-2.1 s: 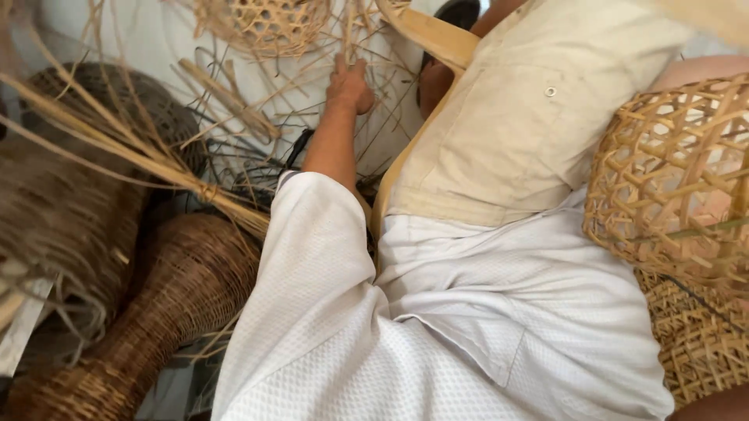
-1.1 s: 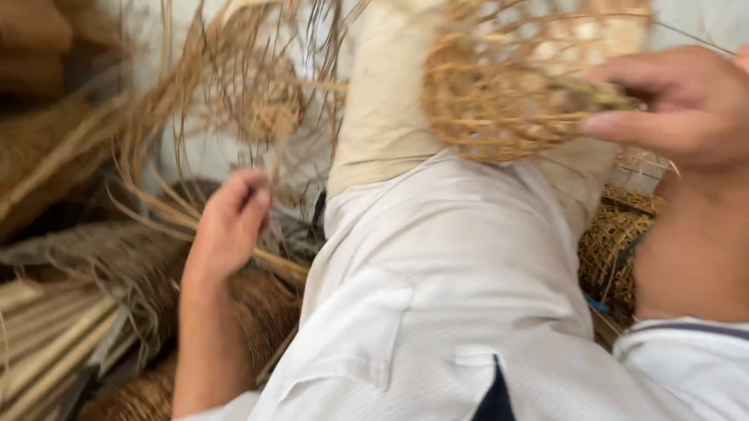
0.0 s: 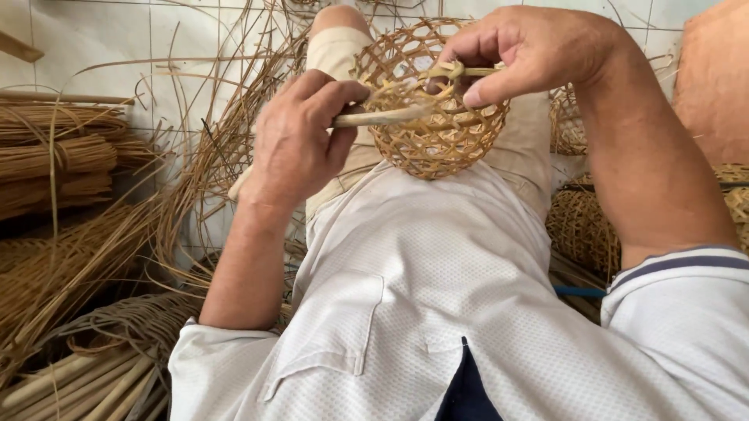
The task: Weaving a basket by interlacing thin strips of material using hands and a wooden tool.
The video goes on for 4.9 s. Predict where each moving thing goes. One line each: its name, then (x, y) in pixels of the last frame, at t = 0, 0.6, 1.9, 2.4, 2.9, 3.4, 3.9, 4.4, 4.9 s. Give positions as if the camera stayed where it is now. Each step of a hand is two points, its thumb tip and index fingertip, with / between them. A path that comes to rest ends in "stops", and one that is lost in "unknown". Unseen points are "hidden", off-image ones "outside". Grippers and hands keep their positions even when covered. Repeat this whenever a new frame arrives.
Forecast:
open-weave bamboo basket: (431, 99) (430, 90) (426, 89) (430, 90) (441, 93) (446, 92) (444, 88) (431, 86) (438, 86)
pointed wooden stick tool: (339, 120) (368, 107) (357, 85) (381, 46) (376, 109) (386, 91) (388, 90) (158, 21) (266, 101)
long thin weaving strip: (258, 170) (265, 164) (261, 83) (432, 46) (424, 96) (435, 86) (430, 92) (337, 69) (332, 74)
left hand: (353, 105)/(358, 89) (394, 97)/(392, 87) (397, 72)/(395, 65) (401, 42)/(407, 44) (409, 86)/(413, 85) (407, 74)/(424, 68) (421, 90)/(429, 84) outside/(283, 22) (319, 63)/(307, 54)
right hand: (479, 102)/(447, 94) (466, 92)/(440, 66) (468, 112)/(451, 92) (472, 121)/(462, 109) (479, 107)/(472, 97) (491, 109)/(464, 80) (482, 112)/(479, 106) (481, 104)/(477, 100) (491, 109)/(483, 101)

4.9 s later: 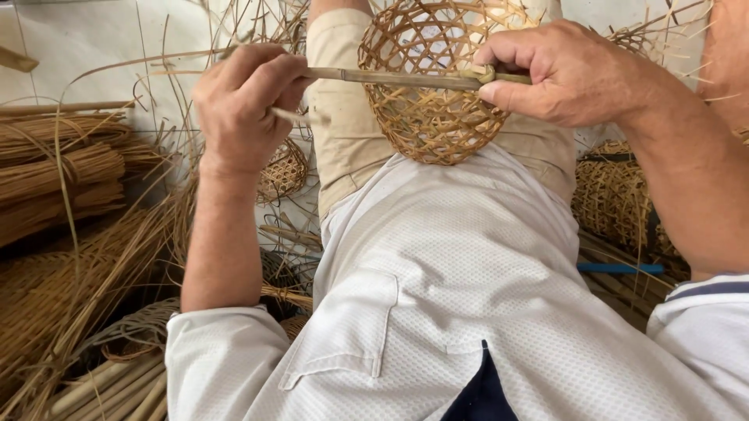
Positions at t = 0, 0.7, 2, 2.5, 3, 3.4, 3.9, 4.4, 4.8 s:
open-weave bamboo basket: (439, 76) (440, 76) (438, 75) (444, 74) (442, 73) (459, 72) (460, 72) (460, 71) (456, 78)
pointed wooden stick tool: (263, 108) (286, 86) (249, 131) (243, 113) (244, 53) (406, 81) (388, 87) (413, 95) (415, 75)
long thin weaving strip: (328, 74) (342, 85) (332, 97) (345, 88) (346, 48) (242, 96) (259, 96) (260, 108) (308, 234)
left hand: (313, 64)/(300, 55) (315, 87)/(301, 101) (311, 91)/(294, 99) (314, 73)/(316, 74) (330, 28)/(303, 18) (461, 63)/(454, 37) (459, 71)/(442, 65) (461, 78)/(451, 68) (450, 57)/(434, 51)
right hand: (497, 95)/(488, 87) (486, 97)/(477, 78) (478, 88)/(507, 47) (494, 80)/(527, 39) (491, 85)/(503, 85) (477, 88)/(490, 81) (471, 97)/(488, 76) (476, 104)/(502, 93) (469, 96)/(497, 88)

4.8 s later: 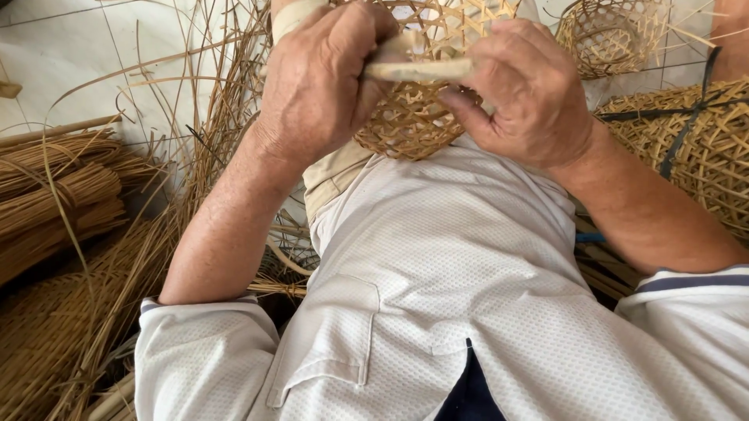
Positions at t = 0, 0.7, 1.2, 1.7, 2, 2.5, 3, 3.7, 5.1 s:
open-weave bamboo basket: (421, 64) (415, 63) (420, 58) (423, 62) (420, 64) (417, 64) (411, 51) (415, 49) (425, 63)
pointed wooden stick tool: (369, 71) (385, 105) (389, 76) (378, 22) (387, 41) (377, 50) (342, 106) (321, 90) (347, 91)
long thin weaving strip: (279, 251) (216, 136) (241, 170) (271, 209) (243, 266) (224, 196) (204, 123) (194, 139) (193, 124)
left hand: (403, 47)/(385, 44) (418, 129)/(406, 108) (408, 80)/(402, 68) (408, 44)/(386, 10) (386, 67)/(395, 52) (394, 73)/(396, 43) (437, 83)/(409, 96) (424, 79)/(406, 89) (396, 99)/(391, 102)
right hand: (439, 82)/(466, 71) (459, 91)/(456, 100) (440, 105)/(438, 88) (445, 104)/(459, 100) (445, 106)/(456, 99) (440, 107)/(449, 102) (443, 101)/(446, 89) (440, 112)/(450, 100) (445, 116)/(462, 115)

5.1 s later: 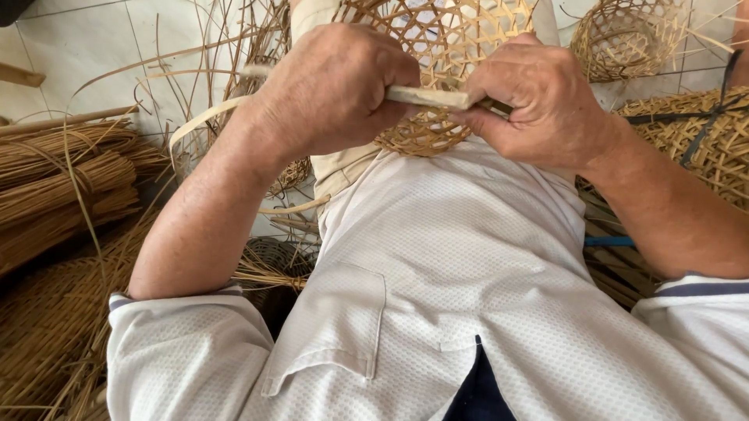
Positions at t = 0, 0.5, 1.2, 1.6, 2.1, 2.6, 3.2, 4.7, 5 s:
open-weave bamboo basket: (435, 61) (433, 57) (431, 66) (436, 75) (438, 83) (435, 87) (432, 92) (425, 87) (426, 84)
pointed wooden stick tool: (357, 88) (359, 100) (354, 92) (392, 71) (395, 80) (391, 75) (390, 63) (340, 90) (341, 87)
long thin weaving strip: (205, 117) (216, 134) (218, 131) (216, 136) (212, 137) (207, 134) (201, 153) (270, 236) (275, 233)
left hand: (406, 96)/(400, 99) (399, 113)/(415, 102) (402, 104)/(413, 99) (421, 103)/(403, 91) (417, 111)/(405, 96) (415, 110)/(408, 102) (415, 84)/(397, 90) (367, 101)/(393, 89) (365, 93)/(384, 82)
right hand: (454, 114)/(471, 113) (471, 110)/(464, 110) (462, 104)/(459, 93) (448, 98)/(476, 94) (479, 105)/(480, 99) (486, 91)/(490, 83) (487, 71)/(483, 72) (472, 97)/(464, 96) (481, 96)/(465, 69)

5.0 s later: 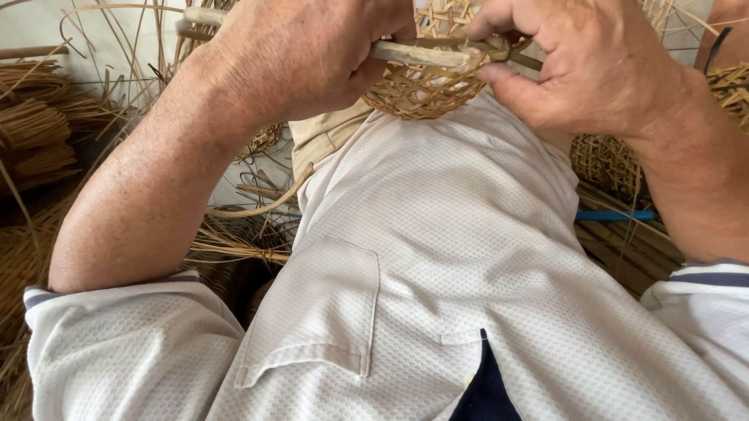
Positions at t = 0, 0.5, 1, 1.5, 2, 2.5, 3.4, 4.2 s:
open-weave bamboo basket: (435, 47) (445, 42) (452, 48) (456, 26) (441, 27) (446, 28) (456, 34) (455, 31)
pointed wooden stick tool: (339, 42) (371, 57) (339, 63) (333, 62) (268, 87) (298, 101) (329, 70) (339, 70)
long thin weaving strip: (258, 208) (259, 208) (175, 149) (199, 116) (163, 152) (207, 148) (201, 97) (209, 87)
left hand: (367, 51)/(390, 40) (392, 51)/(407, 50) (407, 61)/(420, 53) (402, 60)/(427, 40) (366, 47)/(376, 21) (399, 68)/(422, 37) (424, 51)/(433, 32) (424, 66)/(446, 46)
right hand: (494, 65)/(481, 32) (499, 78)/(481, 53) (496, 86)/(472, 48) (495, 82)/(500, 38) (499, 81)/(497, 32) (507, 71)/(494, 17) (502, 68)/(508, 42) (500, 80)/(499, 62)

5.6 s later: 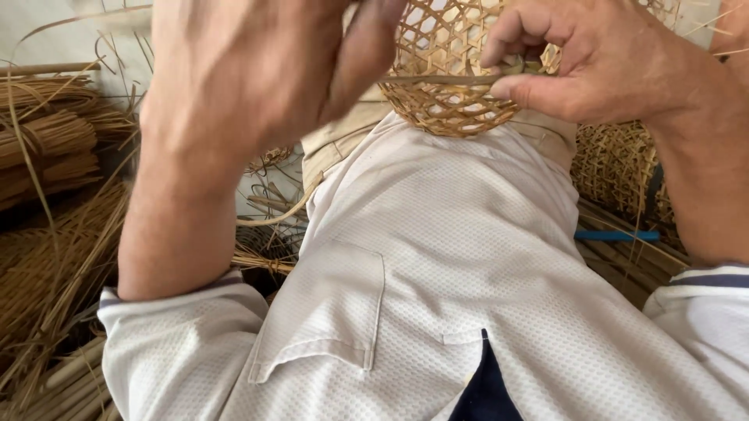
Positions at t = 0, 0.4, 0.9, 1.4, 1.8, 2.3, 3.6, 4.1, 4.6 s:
open-weave bamboo basket: (454, 56) (441, 49) (448, 48) (447, 52) (461, 53) (461, 51) (455, 46) (456, 27) (469, 23)
pointed wooden stick tool: hidden (280, 123) (302, 91) (285, 86) (282, 81) (292, 67) (301, 72) (310, 63) (298, 64)
long thin weaving strip: hidden (216, 109) (233, 72) (228, 68) (227, 63) (227, 59) (220, 82) (221, 68) (217, 65)
right hand: (511, 92)/(496, 66) (504, 89)/(489, 63) (507, 88)/(486, 63) (509, 100)/(490, 61) (528, 96)/(497, 65) (528, 92)/(498, 64) (509, 74)/(523, 34) (505, 89)/outside (536, 98)/(557, 85)

